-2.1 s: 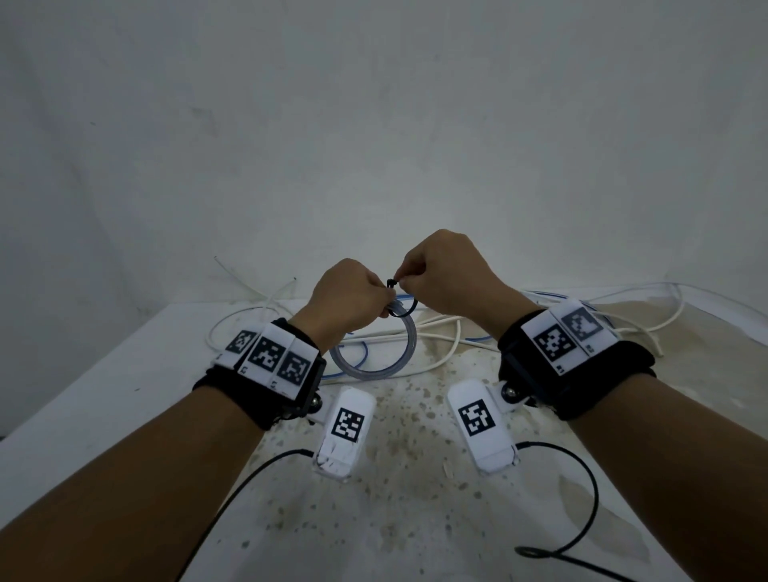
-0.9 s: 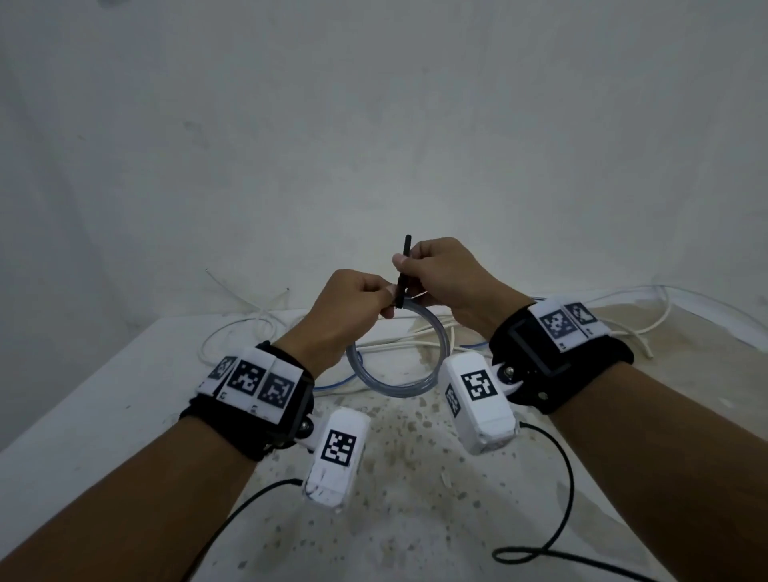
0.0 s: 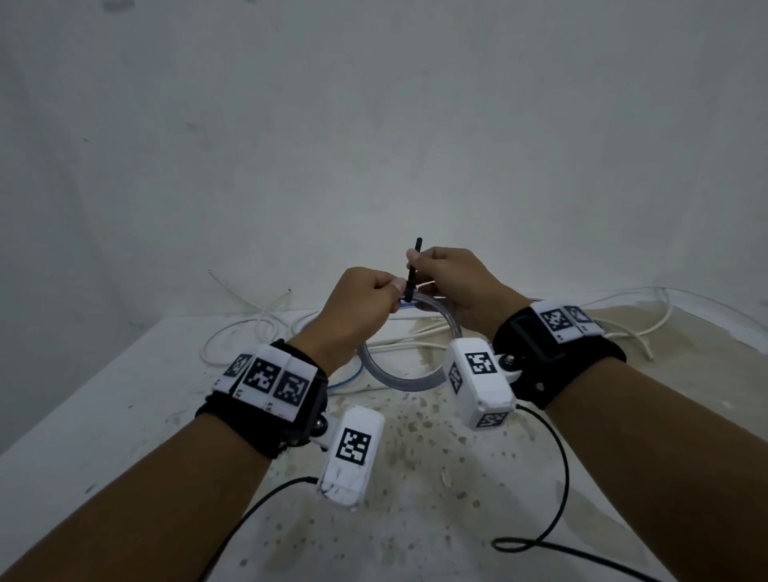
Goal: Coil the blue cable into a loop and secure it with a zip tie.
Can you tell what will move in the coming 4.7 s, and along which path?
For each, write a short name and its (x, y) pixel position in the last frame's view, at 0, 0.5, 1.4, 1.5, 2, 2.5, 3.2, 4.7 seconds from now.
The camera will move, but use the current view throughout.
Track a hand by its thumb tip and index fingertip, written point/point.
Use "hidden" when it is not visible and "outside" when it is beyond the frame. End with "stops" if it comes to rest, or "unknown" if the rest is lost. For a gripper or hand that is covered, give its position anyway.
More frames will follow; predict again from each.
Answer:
grey-blue coiled cable: (408, 344) (393, 333) (390, 342) (388, 341) (393, 339) (395, 340) (399, 338) (354, 382)
black zip tie: (414, 269) (389, 271) (400, 264) (400, 259) (398, 248) (399, 246) (390, 244) (372, 276)
left hand: (397, 279)/(399, 305) (379, 262)/(388, 275) (390, 275)/(392, 304) (388, 271)/(392, 297) (410, 288)/(412, 288) (403, 277)/(410, 289) (388, 266)/(403, 286) (366, 311)/(370, 332)
right hand: (406, 254)/(414, 271) (383, 278)/(392, 278) (394, 269)/(390, 281) (393, 265)/(389, 277) (392, 263)/(385, 280) (392, 259)/(384, 275) (384, 254)/(380, 270) (367, 295)/(375, 313)

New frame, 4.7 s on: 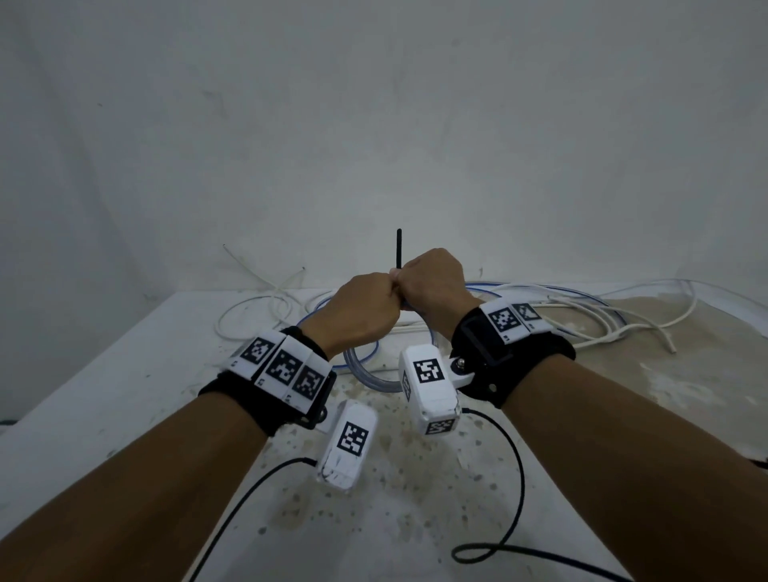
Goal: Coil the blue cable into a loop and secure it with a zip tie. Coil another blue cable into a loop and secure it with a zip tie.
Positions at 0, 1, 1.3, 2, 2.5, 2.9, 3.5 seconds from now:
grey-blue coiled cable: (379, 360) (361, 289) (336, 271) (169, 296) (185, 298) (179, 300) (187, 302)
black zip tie: (400, 253) (385, 233) (376, 224) (209, 266) (247, 272) (243, 280) (235, 292)
left hand: (388, 291)/(390, 312) (331, 245)/(347, 263) (293, 251)/(311, 258) (132, 285)/(150, 306) (138, 326)/(150, 326) (123, 326)/(137, 329) (182, 308)/(191, 313)
right hand: (388, 275)/(395, 293) (377, 241)/(369, 251) (360, 232)/(354, 238) (188, 273)/(189, 279) (199, 293)/(203, 298) (194, 293)/(203, 297) (288, 284)/(295, 294)

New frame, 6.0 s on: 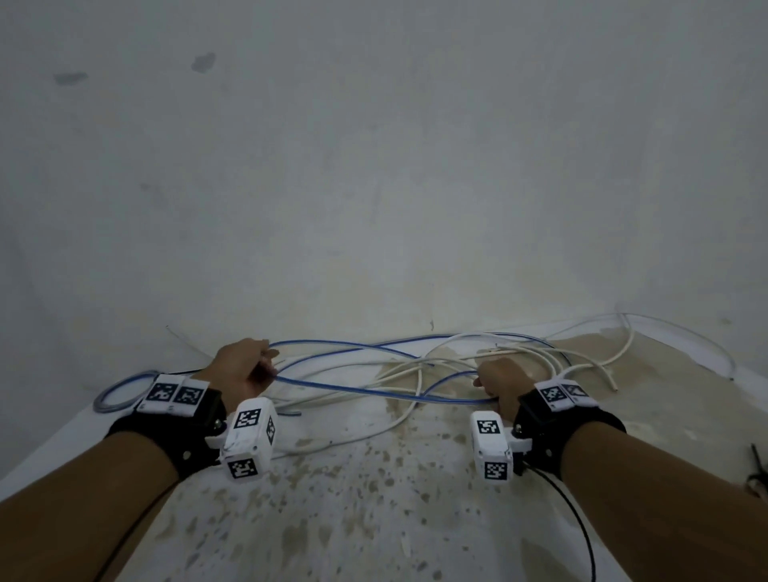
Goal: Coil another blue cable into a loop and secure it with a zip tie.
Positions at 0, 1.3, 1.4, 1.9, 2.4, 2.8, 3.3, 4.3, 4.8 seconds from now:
bright blue cable: (372, 391) (379, 375) (368, 370) (345, 344) (329, 323) (338, 356) (334, 346) (332, 344) (322, 353)
left hand: (265, 348)/(272, 351) (348, 380)/(336, 438) (346, 375)/(346, 418) (281, 342)/(291, 353) (292, 297)/(306, 296) (322, 310)/(330, 323) (309, 306)/(319, 314) (317, 311)/(326, 311) (312, 312)/(316, 314)
right hand: (470, 375)/(477, 372) (440, 311)/(431, 310) (420, 316)/(412, 315) (393, 311)/(379, 325) (340, 260)/(324, 280) (325, 305)/(318, 315) (334, 298)/(325, 317) (328, 303)/(322, 307) (326, 309)/(323, 317)

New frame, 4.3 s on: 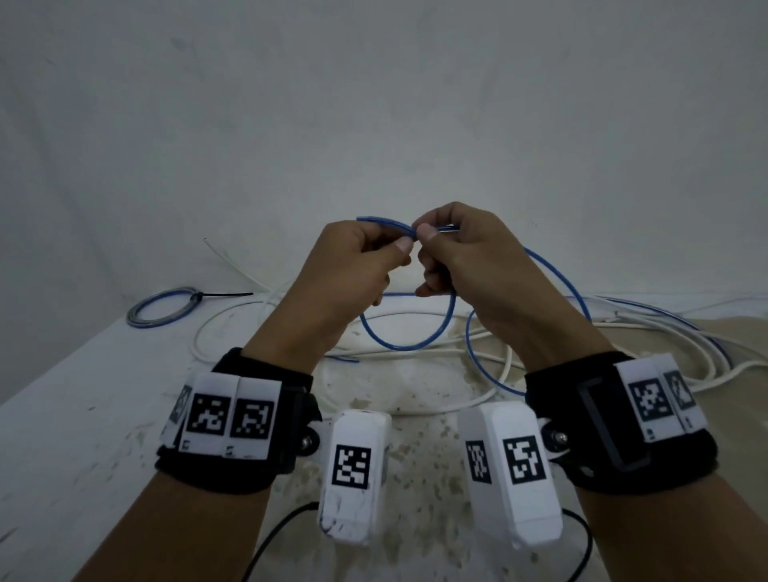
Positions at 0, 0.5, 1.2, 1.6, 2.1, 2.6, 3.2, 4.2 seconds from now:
bright blue cable: (414, 288) (398, 297) (397, 297) (397, 300) (392, 311) (398, 314) (401, 323) outside
left hand: (405, 236)/(418, 238) (396, 238)/(401, 242) (396, 242)/(400, 246) (393, 251)/(396, 261) (386, 261)/(392, 273) (401, 268)/(403, 279) (405, 277)/(411, 288) (552, 155)/(626, 222)
right hand: (421, 227)/(413, 232) (418, 235)/(411, 248) (414, 245)/(422, 246) (415, 242)/(420, 249) (418, 228)/(411, 235) (400, 262)/(416, 291) (408, 286)/(416, 302) outside

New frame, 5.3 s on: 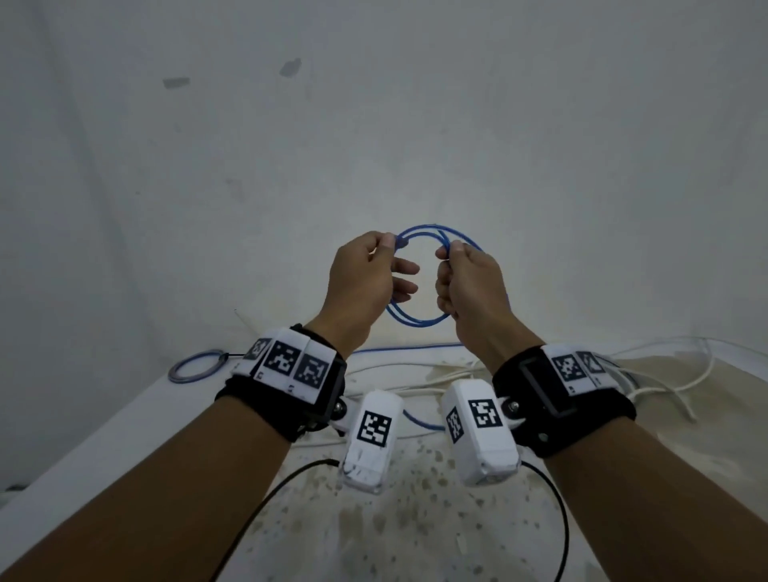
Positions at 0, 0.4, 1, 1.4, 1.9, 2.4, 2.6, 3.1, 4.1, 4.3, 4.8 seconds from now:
bright blue cable: (421, 276) (402, 285) (396, 288) (389, 295) (381, 303) (385, 299) (385, 299) (388, 310) (397, 295) (397, 300) (385, 309)
left hand: (384, 234)/(406, 243) (371, 240)/(388, 253) (375, 243)/(393, 254) (378, 251)/(386, 266) (390, 253)/(393, 268) (382, 245)/(381, 268) (380, 246)/(379, 268) (386, 254)/(381, 275) (351, 288)/(371, 294) (352, 289)/(369, 282) (351, 272)/(376, 269)
right hand: (457, 246)/(438, 259) (434, 257)/(416, 275) (419, 251)/(399, 271) (411, 260)/(389, 272) (400, 267)/(382, 279) (407, 259)/(408, 277) (404, 259)/(412, 276) (407, 276)/(385, 298) (439, 269)/(428, 295) (431, 272)/(425, 300) (412, 271)/(414, 302)

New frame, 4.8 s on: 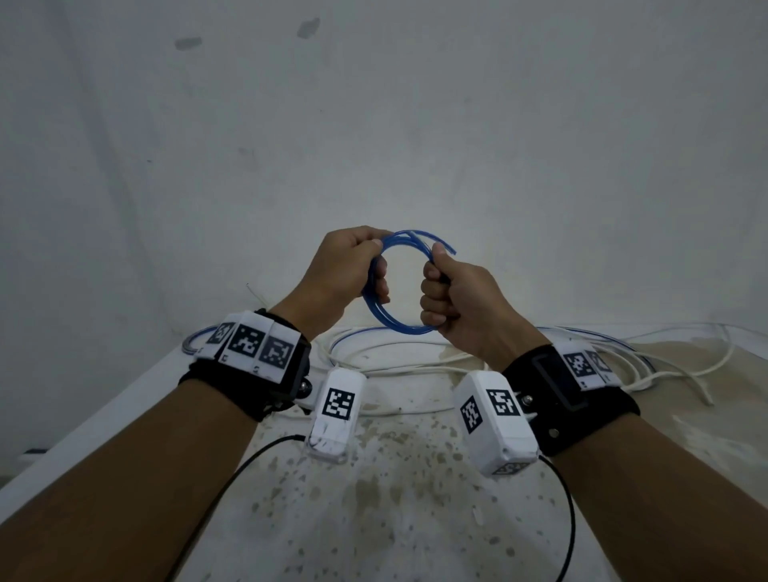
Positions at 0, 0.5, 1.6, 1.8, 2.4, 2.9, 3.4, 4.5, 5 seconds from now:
bright blue cable: (406, 283) (399, 302) (421, 340) (431, 346) (483, 378) (527, 403) (609, 428) (633, 446) (628, 439)
left hand: (372, 245)/(398, 242) (402, 237)/(399, 271) (420, 281)/(415, 301) (431, 292)/(425, 310) (477, 325)/(474, 341) (524, 346)/(522, 369) (605, 364)/(614, 389) (637, 378)/(644, 404) (630, 372)/(641, 396)
right hand: (435, 246)/(437, 277) (410, 256)/(424, 290) (430, 288)/(433, 316) (443, 297)/(444, 323) (488, 327)/(508, 341) (537, 353)/(534, 370) (628, 372)/(633, 393) outside outside

